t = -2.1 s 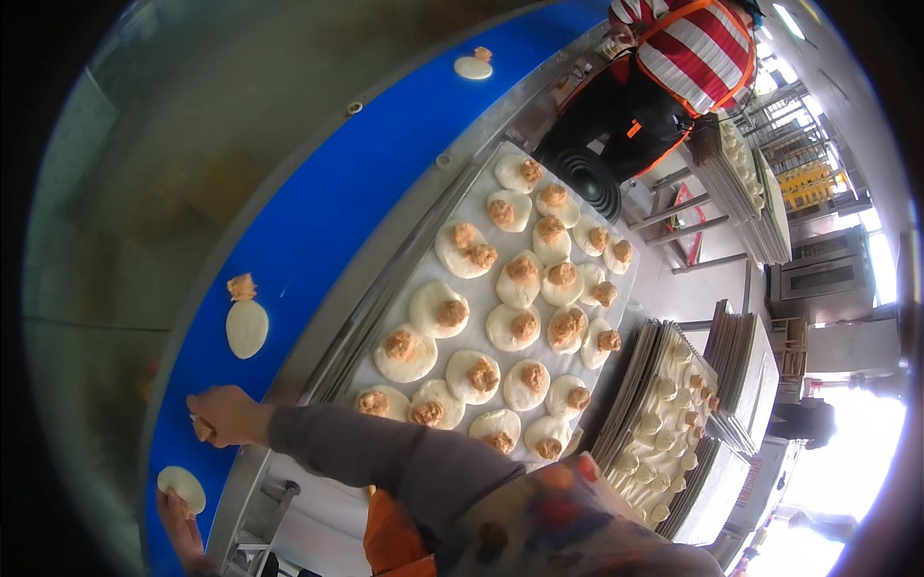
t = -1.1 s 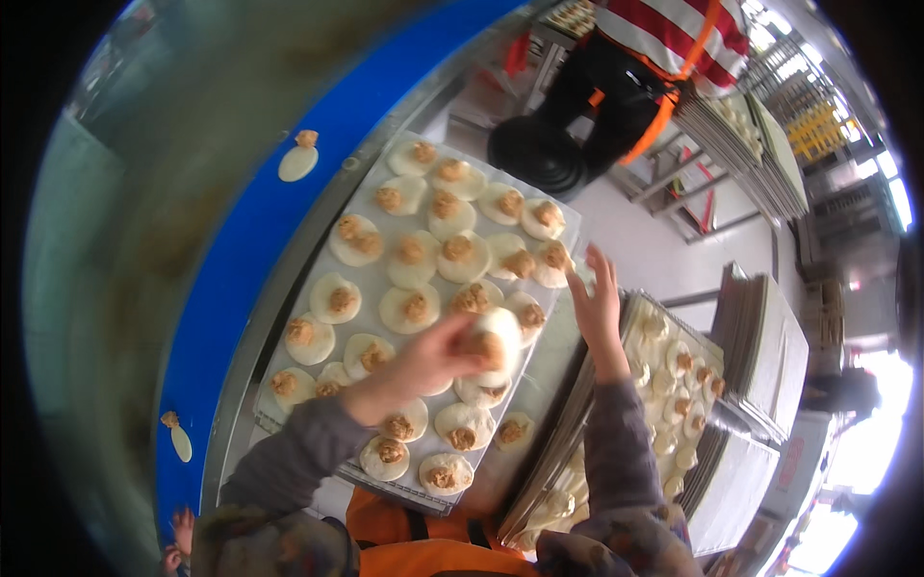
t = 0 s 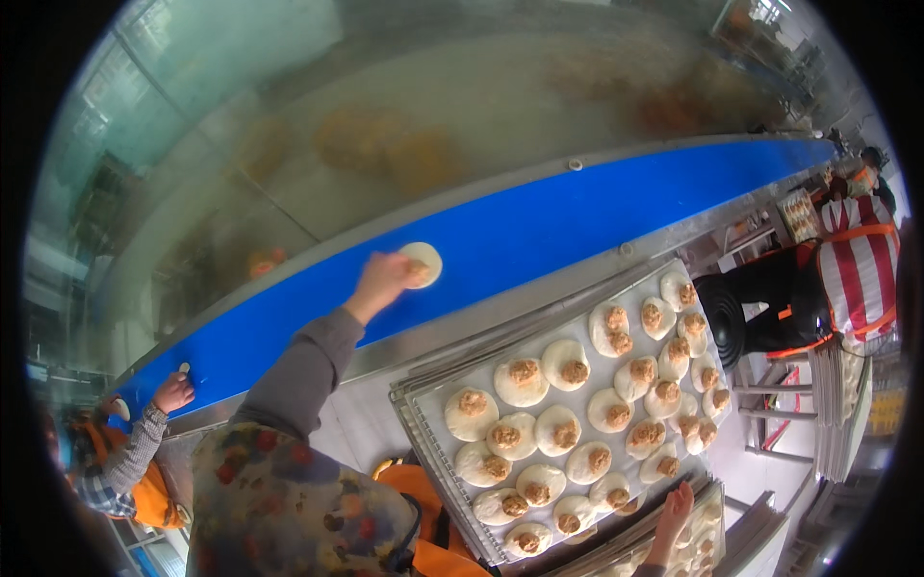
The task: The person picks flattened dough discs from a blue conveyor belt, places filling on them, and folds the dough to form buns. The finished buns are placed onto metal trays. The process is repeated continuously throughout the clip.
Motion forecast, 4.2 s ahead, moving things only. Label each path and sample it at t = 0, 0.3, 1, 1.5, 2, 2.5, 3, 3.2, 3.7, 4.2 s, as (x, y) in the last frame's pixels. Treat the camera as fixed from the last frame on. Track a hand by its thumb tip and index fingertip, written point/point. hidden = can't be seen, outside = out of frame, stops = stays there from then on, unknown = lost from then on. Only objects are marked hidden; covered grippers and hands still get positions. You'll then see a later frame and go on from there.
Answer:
dough disc with filling: (419, 265) (365, 284) (590, 550) (590, 537) (570, 544) stops
left hand: (417, 270)/(412, 256) (357, 286)/(356, 278) (557, 539)/(578, 515) (579, 542)/(590, 533) outside/(683, 576) outside outside outside stops
right hand: (669, 497)/(682, 484) (659, 506)/(673, 494) outside outside outside/(676, 576) outside outside outside outside outside

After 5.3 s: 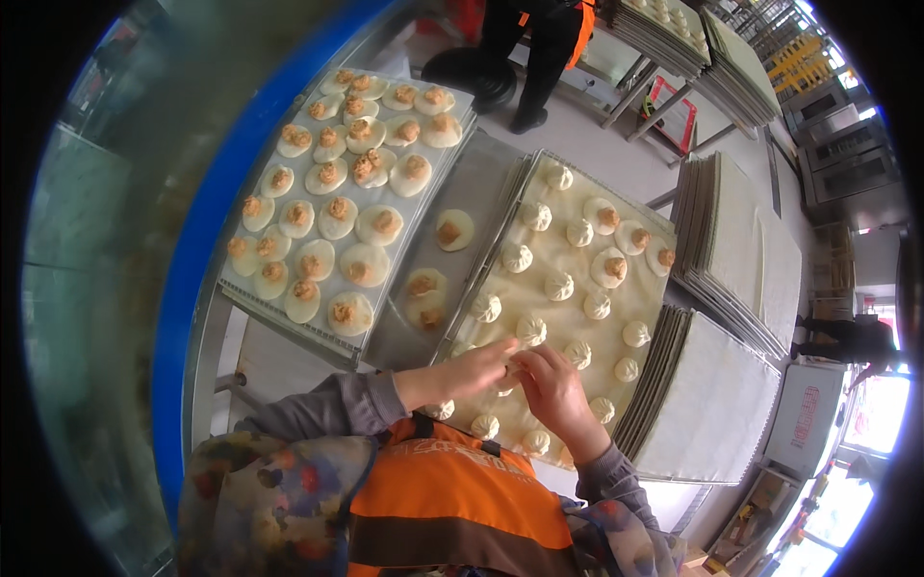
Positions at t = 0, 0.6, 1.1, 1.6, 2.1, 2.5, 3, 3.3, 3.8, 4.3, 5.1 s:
filled dough disc / bun: (510, 372) (512, 371) (503, 373) (505, 374) (546, 364) (658, 290) stops
filled dough disc / bun: (609, 267) (609, 267) (609, 267) (609, 267) (609, 267) (617, 264) (612, 272) (607, 285) (564, 343) (548, 340) (543, 356)
left hand: (508, 355)/(520, 360) (509, 337)/(524, 356) (500, 341)/(515, 360) (502, 330)/(509, 381) (540, 338)/(552, 349) (627, 270)/(619, 254) (613, 275)/(613, 259) (618, 302)/(613, 288) (571, 345)/(572, 341) (559, 351)/(562, 325) (547, 365)/(556, 353)
right hand: (523, 375)/(519, 360) (525, 374)/(525, 360) (517, 378)/(522, 370) (515, 381)/(517, 372) (553, 373)/(564, 359) (642, 298)/(661, 277) (616, 278)/(616, 264) (622, 293)/(617, 292) (582, 335)/(585, 326) (567, 345)/(570, 326) (556, 357)/(560, 343)

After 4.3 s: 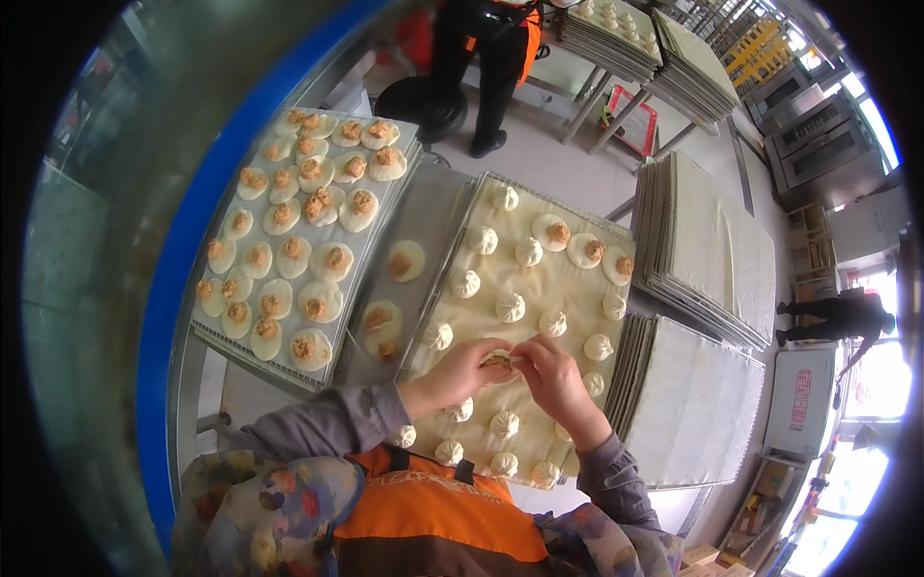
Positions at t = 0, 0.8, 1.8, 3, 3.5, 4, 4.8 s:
filled dough disc / bun: (501, 362) (497, 379) (485, 382) (478, 377) (465, 384) (489, 372) (582, 284)
left hand: (512, 373)/(515, 346) (502, 388)/(511, 374) (485, 381)/(504, 369) (475, 343)/(494, 361) (466, 343)/(485, 376) (482, 344)/(495, 360) (573, 254)/(563, 256)
right hand: (519, 366)/(519, 347) (509, 379)/(510, 365) (497, 382)/(492, 374) (495, 375)/(496, 367) (485, 381)/(485, 373) (500, 380)/(506, 368) (562, 305)/(582, 270)

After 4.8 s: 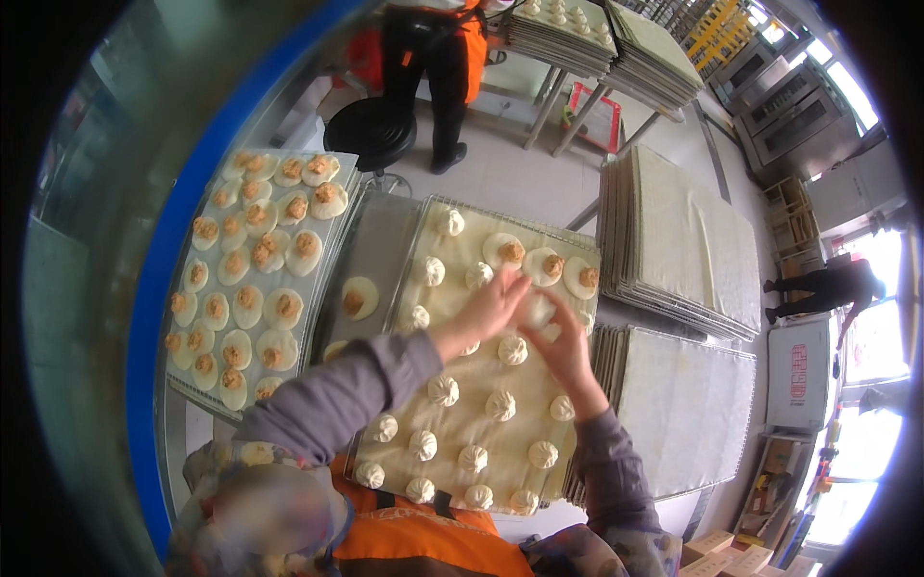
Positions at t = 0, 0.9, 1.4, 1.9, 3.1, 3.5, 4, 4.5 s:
filled dough disc / bun: (504, 251) (510, 251) (502, 228) (476, 348) (437, 425) (436, 435) (433, 438) (428, 428)
left hand: (524, 276)/(518, 278) (511, 264)/(500, 244) (509, 239)/(501, 215) (477, 351)/(485, 336) (445, 428)/(456, 409) (441, 442)/(458, 433) (440, 441)/(457, 426) (436, 429)/(446, 409)
right hand: (518, 331)/(537, 292) (532, 272)/(531, 250) (528, 264)/(528, 258) (499, 347)/(500, 341) (457, 424)/(457, 415) (443, 440)/(438, 428) (442, 444)/(435, 437) (442, 433)/(434, 422)

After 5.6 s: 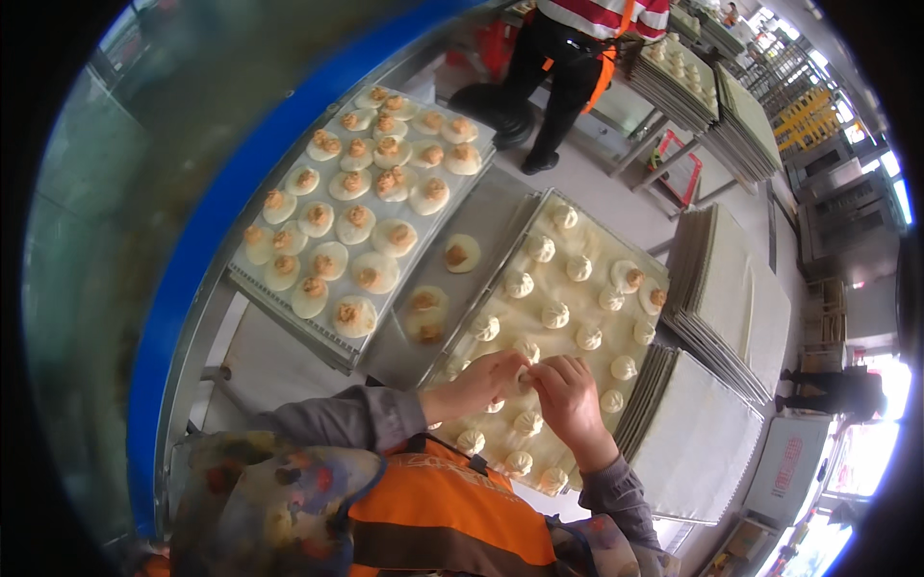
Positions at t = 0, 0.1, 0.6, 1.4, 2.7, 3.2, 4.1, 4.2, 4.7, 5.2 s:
filled dough disc / bun: (521, 378) (521, 375) (506, 373) (492, 390) (589, 232) stops
filled dough disc / bun: (625, 276) (625, 276) (625, 276) (625, 276) (625, 276) (621, 284) (609, 302) (588, 316) (536, 356) (530, 376)
left hand: (521, 356)/(528, 365) (523, 357)/(528, 364) (507, 351)/(518, 365) (500, 341)/(509, 392) (581, 244)/(585, 246) (628, 287)/(615, 265) (619, 294)/(616, 292) (600, 300)/(598, 308) (537, 365)/(541, 356) (525, 379)/(534, 374)
right hand: (528, 384)/(530, 373) (529, 383)/(532, 373) (520, 382)/(524, 373) (509, 394)/(511, 382) (584, 245)/(595, 222) (627, 286)/(627, 282) (624, 300)/(621, 295) (604, 318)/(602, 311) (550, 359)/(554, 349) (531, 378)/(535, 367)

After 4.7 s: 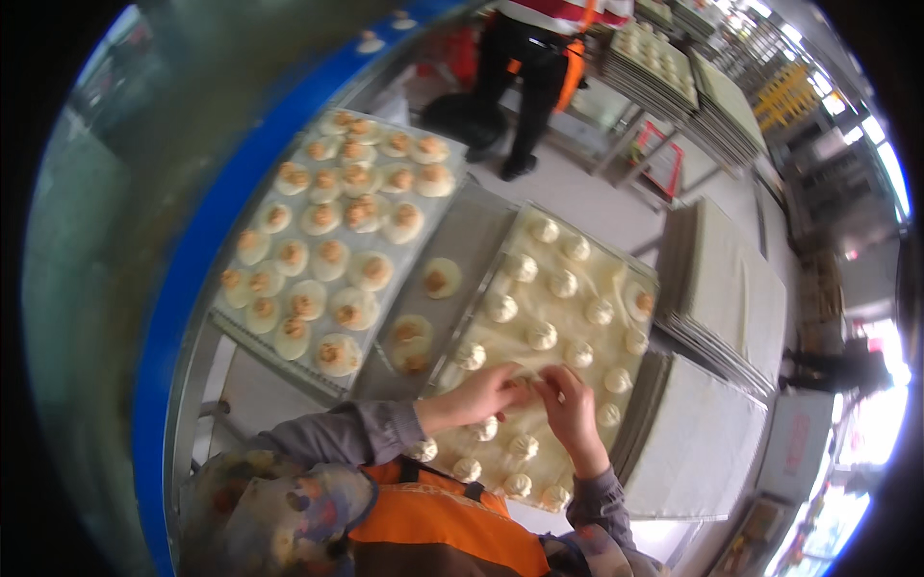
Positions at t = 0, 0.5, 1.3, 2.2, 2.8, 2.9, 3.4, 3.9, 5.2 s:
filled dough disc / bun: (524, 382) (519, 404) (509, 403) (503, 388) (503, 396) (507, 395) (501, 392) (487, 403) (571, 370)
left hand: (526, 390)/(530, 380) (514, 407)/(523, 400) (514, 411)/(522, 406) (508, 401)/(517, 378) (501, 374)/(520, 378) (501, 373)/(520, 379) (498, 370)/(514, 374) (483, 368)/(508, 389) (520, 348)/(538, 352)
right hand: (538, 384)/(542, 374) (520, 407)/(523, 396) (517, 408)/(516, 395) (521, 395)/(522, 385) (519, 393)/(521, 385) (518, 396)/(521, 387) (513, 395)/(519, 386) (499, 403)/(505, 393) (555, 374)/(564, 333)

